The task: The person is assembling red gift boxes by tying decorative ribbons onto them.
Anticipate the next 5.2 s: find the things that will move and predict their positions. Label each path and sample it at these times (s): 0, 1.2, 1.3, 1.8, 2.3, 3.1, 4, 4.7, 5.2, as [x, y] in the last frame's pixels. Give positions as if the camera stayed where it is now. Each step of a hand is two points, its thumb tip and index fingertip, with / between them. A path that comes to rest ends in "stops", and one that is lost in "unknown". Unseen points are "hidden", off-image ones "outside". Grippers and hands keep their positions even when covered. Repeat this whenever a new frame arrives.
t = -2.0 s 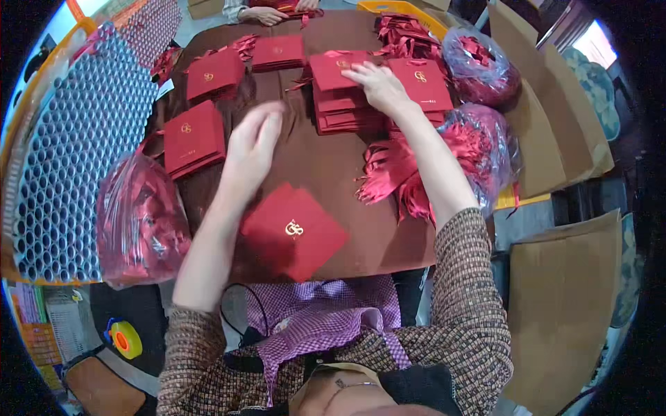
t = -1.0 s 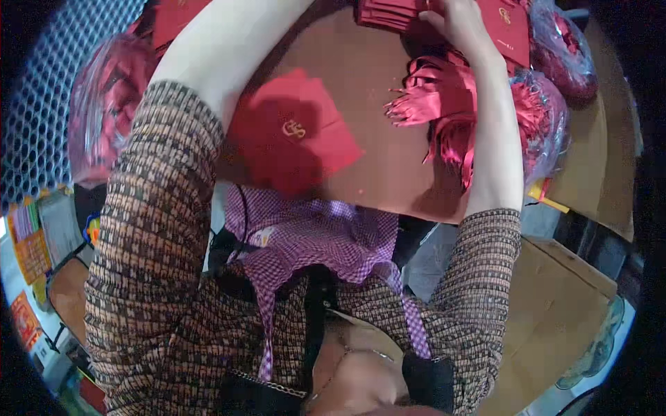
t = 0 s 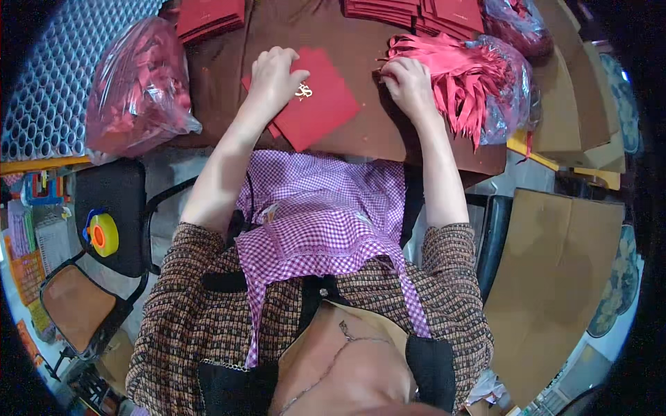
red paper gift bag with gold logo: [310, 99] [347, 133] [348, 133] stops
red satin ribbon: hidden [401, 90] [401, 90] [396, 91] [394, 83] [390, 85] [386, 85] [383, 87] [370, 72]
left hand: [304, 69]/[293, 54] [337, 103]/[337, 90] stops
right hand: [388, 78]/[388, 70] [358, 104]/[359, 99] [356, 104]/[356, 100] [356, 100]/[357, 98] [357, 101]/[355, 102] [353, 105]/[355, 102] [350, 106]/[357, 104] stops

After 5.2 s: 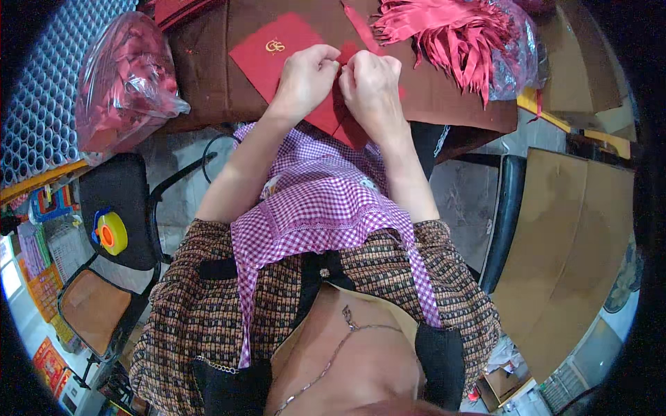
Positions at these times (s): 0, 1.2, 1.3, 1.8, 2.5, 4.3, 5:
red paper gift bag with gold logo: [350, 99] [349, 111] [349, 111] [349, 104] [351, 105] [371, 89] [372, 91]
red satin ribbon: [361, 29] [359, 34] [359, 34] [339, 55] [337, 60] [346, 40] [347, 41]
left hand: [334, 64]/[333, 55] [339, 76]/[342, 72] [338, 75]/[341, 71] [305, 60]/[305, 47] [318, 90]/[312, 85] [331, 81]/[324, 79] [329, 85]/[328, 77]
right hand: [345, 68]/[354, 67] [358, 72]/[356, 66] [359, 73]/[357, 66] [376, 65]/[371, 59] [388, 57]/[401, 56] [351, 78]/[353, 73] [341, 82]/[344, 79]

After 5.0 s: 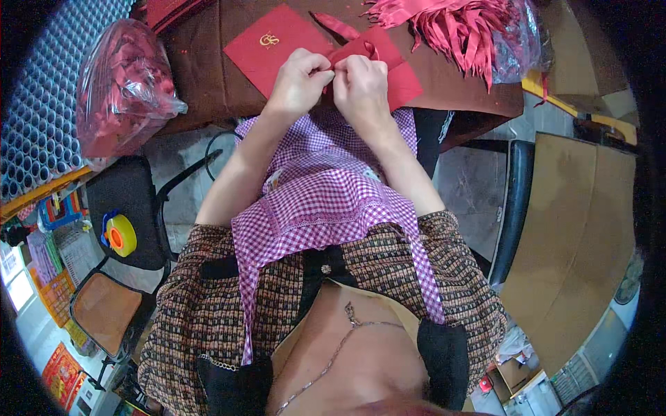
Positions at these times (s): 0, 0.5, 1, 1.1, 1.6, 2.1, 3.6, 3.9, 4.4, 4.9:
red paper gift bag with gold logo: [371, 78] [373, 77] [373, 80] [371, 81] [361, 95] [365, 104] [368, 111] [358, 78] [325, 63] [321, 73]
red satin ribbon: [341, 29] [338, 31] [354, 30] [352, 28] [354, 86] [360, 109] [364, 64] [338, 43] hidden hidden
left hand: [327, 74]/[326, 67] [326, 74]/[321, 64] [328, 71]/[328, 62] [325, 70]/[324, 61] [335, 76]/[330, 66] [346, 85]/[338, 75] [330, 83]/[330, 73] [307, 58]/[308, 55] [283, 47]/[281, 38] [294, 55]/[293, 48]
right hand: [339, 71]/[341, 68] [341, 71]/[345, 67] [340, 72]/[344, 67] [342, 74]/[343, 63] [370, 70]/[367, 64] [371, 80]/[370, 75] [413, 31]/[412, 23] [377, 136]/[361, 94] [375, 77]/[363, 68] [419, 49]/[419, 45]

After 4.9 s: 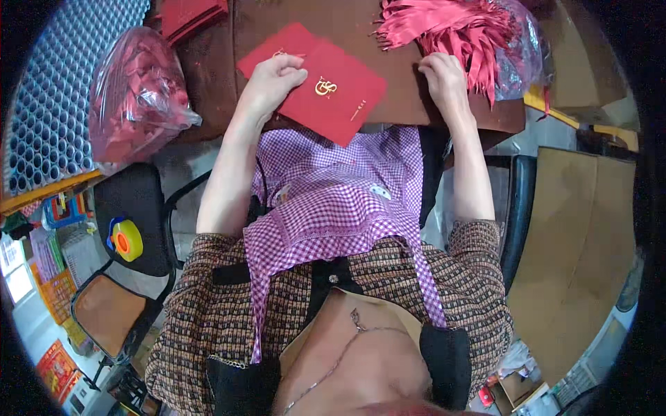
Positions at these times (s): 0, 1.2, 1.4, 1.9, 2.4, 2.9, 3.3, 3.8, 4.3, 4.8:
red paper gift bag with gold logo: [331, 92] [351, 105] [352, 104] [353, 103] [355, 105] [357, 112] [359, 113] [363, 118] stops
red satin ribbon: hidden [302, 58] [303, 58] [311, 59] [319, 61] [328, 63] [328, 62] [346, 70] stops
red satin ribbon: hidden [395, 41] [398, 41] [401, 38] [402, 38] [401, 39] [401, 40] [399, 47] [386, 52] [385, 72]
left hand: [305, 73]/[304, 66] [335, 78]/[330, 69] [337, 79]/[329, 68] [342, 79]/[335, 66] [346, 79]/[345, 68] [347, 85]/[350, 76] [353, 89]/[355, 82] [330, 74]/[332, 80] [307, 76]/[307, 67] [329, 108]/[325, 101]
right hand: [425, 68]/[425, 64] [357, 74]/[359, 68] [357, 75]/[359, 70] [359, 71]/[367, 66] [356, 70]/[359, 61] [374, 76]/[367, 69] [375, 82]/[367, 78] [386, 84]/[380, 80] [382, 80]/[379, 75] [380, 40]/[390, 39]

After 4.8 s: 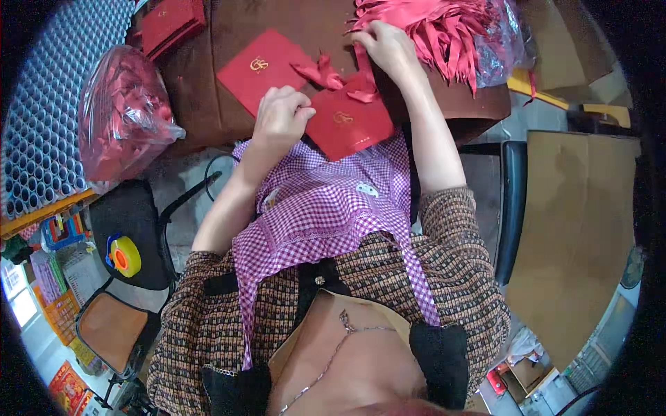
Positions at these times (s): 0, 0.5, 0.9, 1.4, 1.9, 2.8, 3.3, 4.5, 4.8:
red paper gift bag with gold logo: [346, 120] [342, 116] [357, 107] [360, 105] [364, 100] [361, 118] [371, 122] [358, 136] [359, 144]
red satin ribbon: [321, 73] [310, 63] [316, 58] [322, 56] [326, 55] [348, 62] [358, 70] [343, 85] [347, 79]
red satin ribbon: [363, 69] [367, 58] [359, 65] [365, 65] [371, 69] [348, 112] [353, 115] [375, 127] [380, 127]
left hand: [310, 110]/[305, 103] [300, 93]/[298, 84] [315, 87]/[314, 80] [321, 86]/[319, 77] [329, 86]/[331, 81] [346, 105]/[339, 88] [351, 116]/[349, 97] [336, 106]/[336, 81] [337, 118]/[337, 106]
right hand: [355, 37]/[366, 35] [394, 28]/[385, 27] [338, 95]/[335, 87] [340, 92]/[343, 88] [338, 100]/[346, 95] [358, 89]/[358, 86] [365, 91]/[366, 90] [359, 106]/[355, 100] [363, 96]/[357, 94]

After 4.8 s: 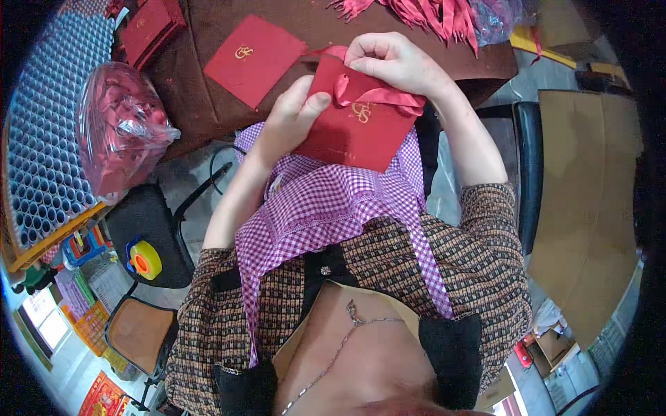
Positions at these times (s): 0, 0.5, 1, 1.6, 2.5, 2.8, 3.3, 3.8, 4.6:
red paper gift bag with gold logo: [356, 118] [350, 114] [351, 116] [346, 112] hidden outside outside hidden hidden
red satin ribbon: [333, 52] [342, 50] [344, 52] [364, 29] hidden hidden hidden hidden hidden
red satin ribbon: [377, 97] [377, 94] [380, 98] [365, 82] hidden outside hidden hidden hidden
left hand: [328, 93]/[328, 81] [326, 89]/[330, 82] [333, 85]/[335, 52] [324, 86]/[321, 50] unknown
right hand: [353, 67]/[347, 66] [354, 62]/[351, 64] [356, 66]/[351, 68] outside unknown

